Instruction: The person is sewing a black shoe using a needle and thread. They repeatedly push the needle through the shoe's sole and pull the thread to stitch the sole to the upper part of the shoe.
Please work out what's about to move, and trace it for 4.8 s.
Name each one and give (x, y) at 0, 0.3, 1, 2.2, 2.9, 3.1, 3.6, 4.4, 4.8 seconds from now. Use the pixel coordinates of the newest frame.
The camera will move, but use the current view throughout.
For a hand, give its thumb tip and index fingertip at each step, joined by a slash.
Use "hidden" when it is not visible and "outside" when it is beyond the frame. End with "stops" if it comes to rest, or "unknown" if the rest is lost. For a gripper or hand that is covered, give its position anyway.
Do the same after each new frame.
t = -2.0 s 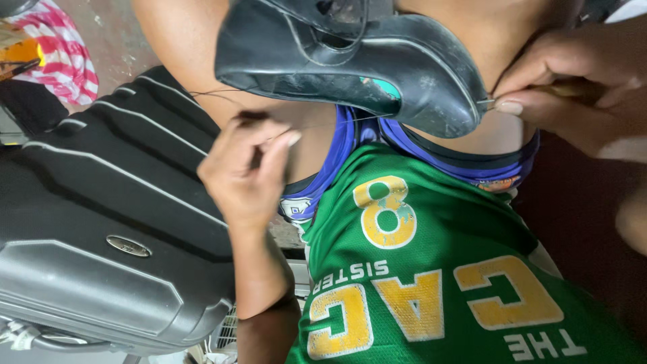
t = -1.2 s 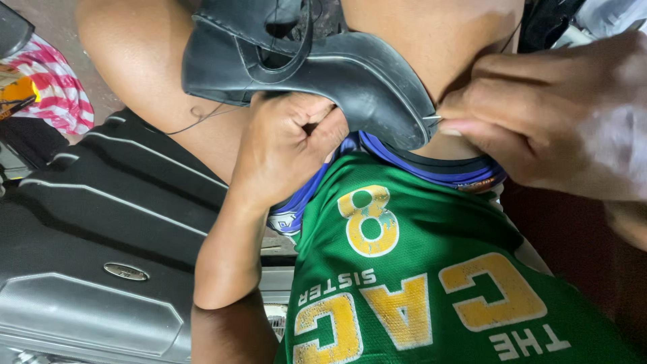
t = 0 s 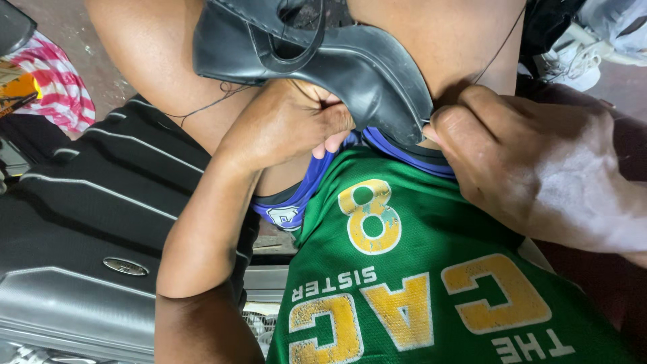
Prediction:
black high-heeled shoe: (311, 56) (315, 58) (315, 63) (295, 51) (288, 70) (283, 60) (304, 60) (317, 77) (316, 91)
wooden-handled sewing awl: (450, 124) (450, 121) (526, 92) (516, 117) (487, 143) (478, 151) (457, 170) (436, 168) (485, 114)
black thread: (210, 104) (210, 104) (208, 105) (401, 133) (442, 157) (444, 151) (475, 89) (484, 101) (472, 108)
left hand: (354, 113)/(352, 131) (355, 113)/(346, 133) (358, 108)/(346, 118) (399, 164)/(400, 105) (465, 171)/(432, 98) (461, 171)/(426, 88) (444, 176)/(434, 116) (345, 142)/(343, 122) (358, 138)/(357, 112)
right hand: (438, 137)/(453, 128) (461, 128)/(459, 119) (471, 99)/(516, 78) (471, 142)/(468, 126) (441, 136)/(428, 101) (474, 136)/(452, 103) (463, 180)/(438, 141) (392, 190)/(428, 119) (426, 144)/(439, 69)

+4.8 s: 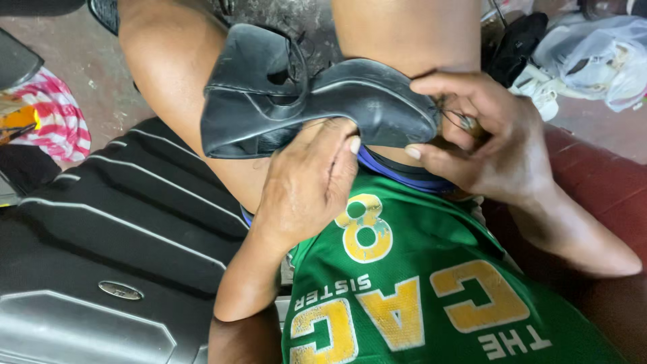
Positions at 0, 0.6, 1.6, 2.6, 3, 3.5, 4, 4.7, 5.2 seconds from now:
black high-heeled shoe: (318, 103) (317, 95) (314, 102) (293, 88) (304, 87) (299, 86) (293, 93) (293, 95) (288, 95)
wooden-handled sewing awl: (466, 122) (477, 112) (464, 118) (442, 124) (447, 135) (431, 132) (438, 141) (408, 128) (504, 82)
black thread: (455, 116) (460, 99) (251, 163) (222, 153) (222, 154) (218, 143) (226, 140) (227, 155) (234, 140)
left hand: (357, 144)/(355, 121) (313, 153)/(300, 150) (293, 183)/(262, 185) (324, 133)/(318, 124) (330, 137)/(307, 151) (307, 110)/(293, 140) (332, 128)/(327, 115) (352, 147)/(322, 148) (378, 166)/(356, 135)
right hand: (416, 150)/(425, 85) (420, 141)/(430, 72) (407, 148)/(415, 80) (395, 150)/(398, 89) (408, 173)/(420, 65) (379, 167)/(406, 90) (402, 155)/(424, 143) (365, 119)/(396, 130) (522, 37)/(476, 51)

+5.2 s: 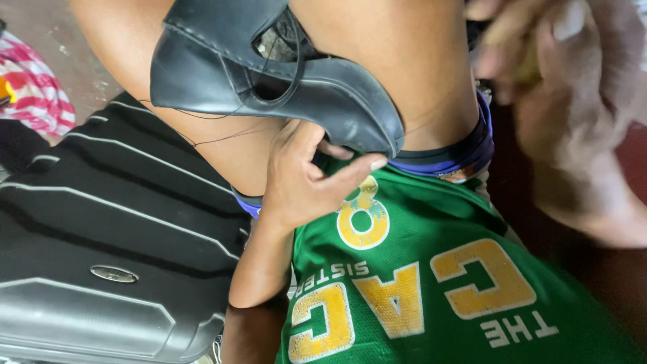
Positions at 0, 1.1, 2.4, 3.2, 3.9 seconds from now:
black high-heeled shoe: (278, 86) (287, 80) (275, 75) (286, 83) (303, 79)
wooden-handled sewing awl: (521, 66) (419, 133) (402, 116) (427, 119) (480, 104)
black thread: (222, 138) (245, 124) (245, 124) (256, 149) (199, 138)
left hand: (378, 160)/(354, 126) (378, 151)/(371, 131) (378, 137)/(351, 114) (200, 162)/(214, 164) (245, 194)/(252, 191)
right hand: (546, 11)/(488, 29) (450, 143)/(419, 128) (409, 117)/(411, 117) (428, 119)/(442, 117) (445, 118)/(440, 104)

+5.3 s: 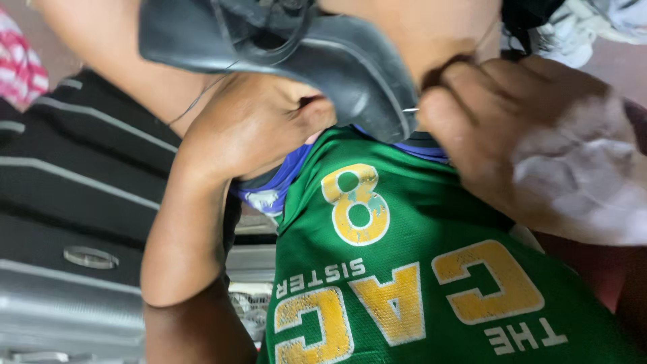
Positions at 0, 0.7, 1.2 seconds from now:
black high-heeled shoe: (288, 51) (266, 64) (265, 65)
wooden-handled sewing awl: (417, 110) (514, 84) (495, 104)
black thread: (197, 101) (435, 104) (430, 120)
left hand: (325, 114)/(317, 112) (306, 123)/(297, 110) (414, 135)/(413, 122)
right hand: (449, 133)/(440, 105) (468, 132)/(532, 110) (453, 143)/(520, 113)

